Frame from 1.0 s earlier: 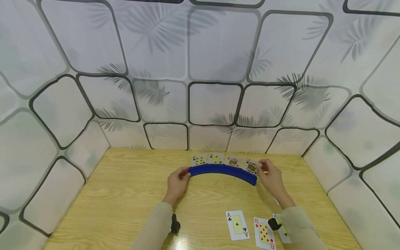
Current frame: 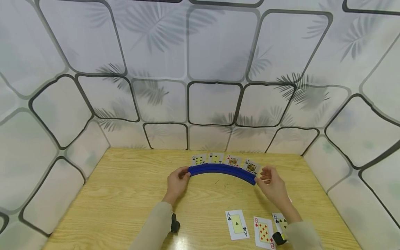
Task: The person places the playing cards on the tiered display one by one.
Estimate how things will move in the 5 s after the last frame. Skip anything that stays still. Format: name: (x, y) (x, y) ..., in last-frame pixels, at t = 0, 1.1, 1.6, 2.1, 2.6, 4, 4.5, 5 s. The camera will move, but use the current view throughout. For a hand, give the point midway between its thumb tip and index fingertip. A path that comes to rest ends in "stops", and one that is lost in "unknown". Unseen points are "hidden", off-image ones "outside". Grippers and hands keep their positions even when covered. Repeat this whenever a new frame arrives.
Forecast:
ace of clubs card: (237, 224) (237, 224) (236, 224) (236, 222) (236, 221) (224, 194) (217, 185) (211, 176)
right hand: (258, 173) (236, 214) (237, 216) (237, 216) (237, 216) (229, 187) (221, 178) (216, 170)

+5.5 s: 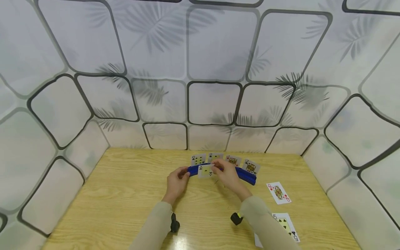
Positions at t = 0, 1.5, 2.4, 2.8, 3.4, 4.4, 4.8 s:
ace of clubs card: (206, 171) (199, 167) stops
right hand: (211, 166) (203, 163) (203, 164) (206, 164) (218, 173) (247, 193) (254, 207)

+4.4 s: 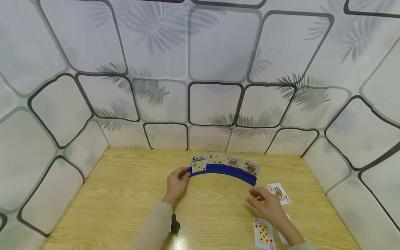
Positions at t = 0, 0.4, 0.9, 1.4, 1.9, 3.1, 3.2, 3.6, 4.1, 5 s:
eight of diamonds card: (264, 233) (264, 233) (264, 233) (264, 232) (263, 230) (262, 227) (262, 227) (262, 227) (261, 224) (241, 198)
right hand: (247, 194) (255, 208) (259, 223) (260, 225) (260, 223) (260, 222) (260, 222) (260, 222) (261, 214) (246, 189)

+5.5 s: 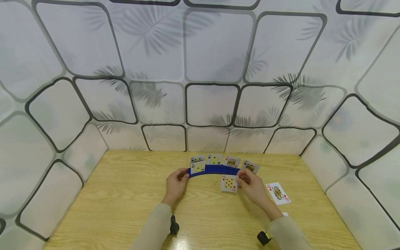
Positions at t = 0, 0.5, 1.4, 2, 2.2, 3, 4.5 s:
eight of diamonds card: (229, 183) (221, 172) (215, 166) stops
right hand: (237, 178) (227, 169) (221, 163) (220, 162) (221, 163) (220, 164) (241, 167)

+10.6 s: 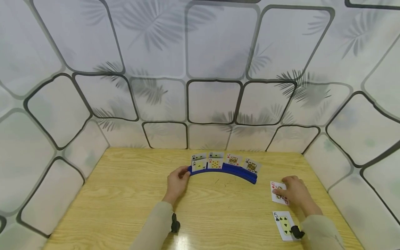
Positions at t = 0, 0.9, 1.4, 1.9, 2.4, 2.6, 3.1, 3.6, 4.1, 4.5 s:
queen of hearts card: (279, 193) (279, 192) (279, 192) (277, 190) (272, 183) (270, 180) (259, 176) (246, 171) (239, 170) (234, 167)
right hand: (277, 186) (277, 187) (278, 186) (282, 181) (279, 175) (277, 172) (265, 168) (253, 167) (245, 167) (240, 167)

